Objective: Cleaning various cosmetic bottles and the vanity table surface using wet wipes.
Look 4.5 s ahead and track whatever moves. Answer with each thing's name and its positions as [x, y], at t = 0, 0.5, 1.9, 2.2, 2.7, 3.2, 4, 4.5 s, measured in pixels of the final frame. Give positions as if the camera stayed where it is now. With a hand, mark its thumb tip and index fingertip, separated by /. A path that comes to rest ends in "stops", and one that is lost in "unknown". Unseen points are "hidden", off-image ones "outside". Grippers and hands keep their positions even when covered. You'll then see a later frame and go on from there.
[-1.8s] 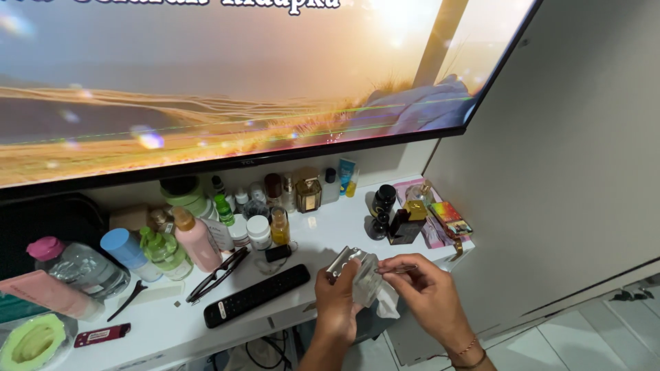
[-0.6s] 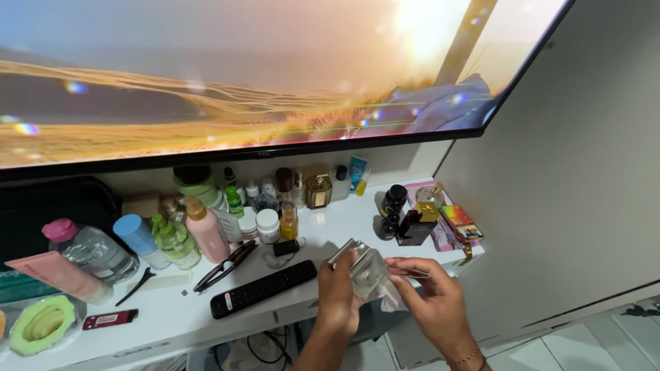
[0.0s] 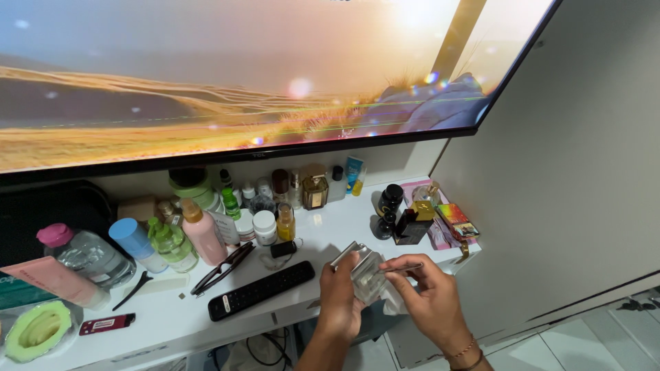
square glass perfume bottle with silver cap: [363, 272] [364, 273] [363, 273] [364, 273] [365, 272] [358, 272] [351, 295] [361, 307]
white wet wipe: [393, 301] [393, 305] [391, 306] [388, 306] [386, 298] [384, 290] [380, 316] [379, 329]
thin metal tweezers: [402, 268] [400, 273] [404, 278] [402, 283] [400, 294] [416, 294] [412, 261] [389, 266]
left hand: [351, 254]/[352, 256] [350, 253]/[352, 255] [351, 254]/[354, 254] [349, 254]/[354, 254] [347, 254]/[352, 255] [340, 253]/[354, 252] [338, 274]/[353, 276] [350, 277]/[353, 271]
right hand: [390, 275]/[392, 265] [389, 285]/[390, 275] [391, 286]/[394, 275] [389, 292]/[392, 281] [387, 303]/[390, 292] [402, 305]/[406, 291] [410, 265]/[415, 258] [387, 271]/[391, 262]

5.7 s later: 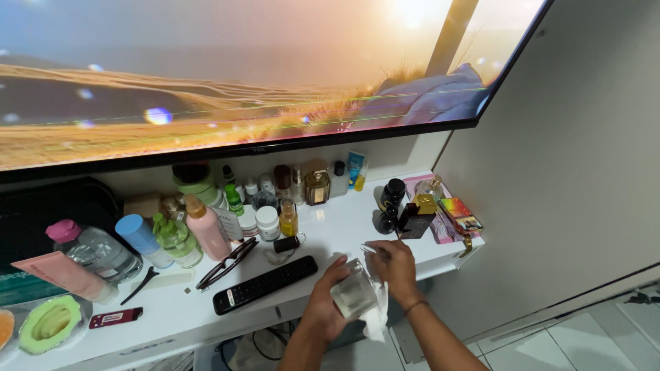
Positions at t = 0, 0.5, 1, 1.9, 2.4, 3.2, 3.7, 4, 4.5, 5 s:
square glass perfume bottle with silver cap: [353, 293] [348, 263] [368, 255] [368, 253] [373, 263] [373, 262] [371, 259] [374, 262] [377, 266] [371, 262]
white wet wipe: [375, 317] [377, 281] [416, 263] [376, 276] [399, 260] [410, 257] [389, 276] [394, 268] [439, 265] [394, 272]
left hand: [343, 270]/[349, 256] [333, 249]/[346, 247] [349, 239]/[365, 238] [350, 238]/[366, 239] [356, 242]/[372, 241] [356, 244]/[376, 242] [355, 242]/[374, 242] [356, 244]/[375, 243] [359, 246]/[377, 246] [356, 242]/[373, 243]
right hand: [373, 253]/[372, 243] [387, 248]/[379, 247] [404, 264]/[410, 251] [371, 269]/[374, 260] [380, 260]/[390, 256] [406, 250]/[402, 248] [379, 278]/[386, 264] [387, 277]/[387, 261] [425, 259]/[429, 252] [393, 293]/[381, 269]

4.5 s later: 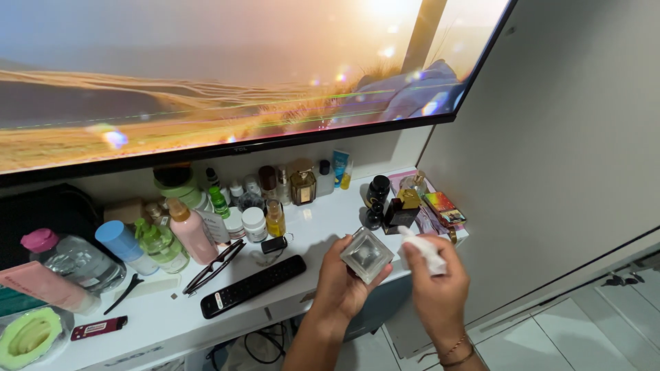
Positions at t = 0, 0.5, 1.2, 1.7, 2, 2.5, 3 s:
square glass perfume bottle with silver cap: [366, 256] [360, 252] [376, 247] [359, 236] [345, 209] [346, 208] [336, 204]
white wet wipe: [425, 250] [382, 259] [401, 266] [386, 280] [387, 295] [386, 306] [370, 301]
left hand: [348, 238]/[366, 237] [345, 234]/[362, 234] [393, 267]/[336, 214] [378, 260]/[340, 194] [362, 227]/[327, 180] [355, 223]/[327, 180] [326, 233]/[317, 233]
right hand: [411, 246]/[415, 239] [383, 280]/[370, 257] [394, 264]/[377, 255] [393, 263]/[384, 265] [392, 276]/[385, 279] [391, 289]/[383, 292] [369, 286]/[364, 287]

